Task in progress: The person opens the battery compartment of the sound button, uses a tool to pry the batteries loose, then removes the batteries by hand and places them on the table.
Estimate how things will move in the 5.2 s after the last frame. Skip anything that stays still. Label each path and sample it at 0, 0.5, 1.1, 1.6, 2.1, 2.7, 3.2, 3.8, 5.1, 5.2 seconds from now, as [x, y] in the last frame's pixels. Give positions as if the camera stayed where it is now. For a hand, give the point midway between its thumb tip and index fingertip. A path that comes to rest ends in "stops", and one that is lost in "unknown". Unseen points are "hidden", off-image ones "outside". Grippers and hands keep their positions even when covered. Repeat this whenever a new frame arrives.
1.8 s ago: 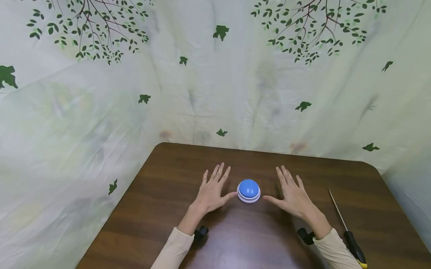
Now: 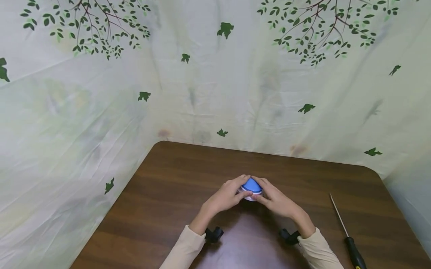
blue and white round sound button: [251, 188] [258, 184] [259, 184] [252, 189] [257, 187] [257, 185] [259, 183] [259, 189] [255, 191] [254, 191]
left hand: [245, 184] [249, 178] [248, 175] [244, 174] [246, 176] [245, 184] [247, 181] [250, 189] [247, 191] [247, 191]
right hand: [245, 186] [254, 179] [258, 174] [253, 180] [260, 175] [261, 176] [261, 181] [255, 189] [252, 192] [252, 192]

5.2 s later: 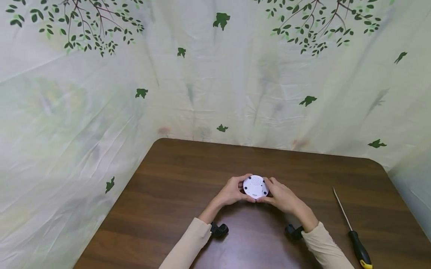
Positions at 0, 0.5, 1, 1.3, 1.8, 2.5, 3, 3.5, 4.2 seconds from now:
small white battery cover: [255, 191] [254, 191] [252, 191] [252, 190] [252, 189] [253, 188] [251, 189] [271, 176] [325, 176]
right hand: [253, 189] [252, 188] [249, 190] [251, 190] [252, 191] [249, 192] [249, 193] [266, 177] [319, 179]

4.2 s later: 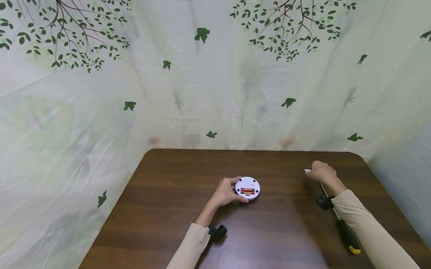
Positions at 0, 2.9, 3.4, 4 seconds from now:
small white battery cover: [308, 171] [303, 180] stops
screwdriver with black and yellow handle: [339, 219] [335, 202] [300, 190] [291, 188]
right hand: [304, 174] [331, 211] [297, 194] [287, 189]

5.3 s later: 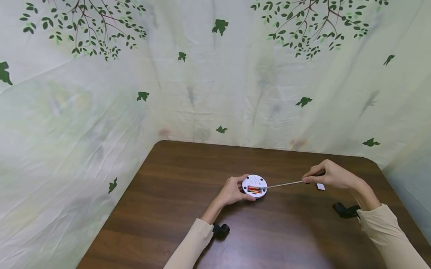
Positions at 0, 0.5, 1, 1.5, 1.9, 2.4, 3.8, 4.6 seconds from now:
screwdriver with black and yellow handle: [302, 182] [308, 193] [310, 193] [310, 191] [306, 188] [301, 184] [308, 200] [295, 183]
right hand: [297, 181] [304, 192] [306, 192] [305, 190] [301, 187] [295, 183] [304, 199] [289, 185]

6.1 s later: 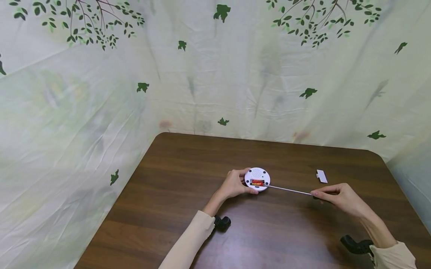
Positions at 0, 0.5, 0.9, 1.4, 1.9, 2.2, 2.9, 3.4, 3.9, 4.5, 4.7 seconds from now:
screwdriver with black and yellow handle: [312, 194] [327, 193] [349, 186] [375, 184] [365, 193] [358, 198] [344, 208] [347, 205] stops
right hand: [307, 193] [319, 193] [337, 186] [364, 185] [357, 193] [350, 201] [343, 214] [340, 202] [279, 171] [258, 180] [257, 180]

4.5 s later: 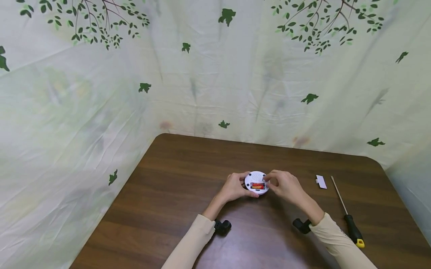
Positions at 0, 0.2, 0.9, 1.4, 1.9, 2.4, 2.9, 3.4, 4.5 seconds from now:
red and orange battery: [258, 185] [258, 185] [261, 185] [283, 180] [351, 168] [356, 175] [355, 179] hidden [353, 181]
right hand: [259, 183] [257, 184] [261, 185] [282, 182] [345, 173] [352, 180] [353, 184] [334, 168] [254, 185]

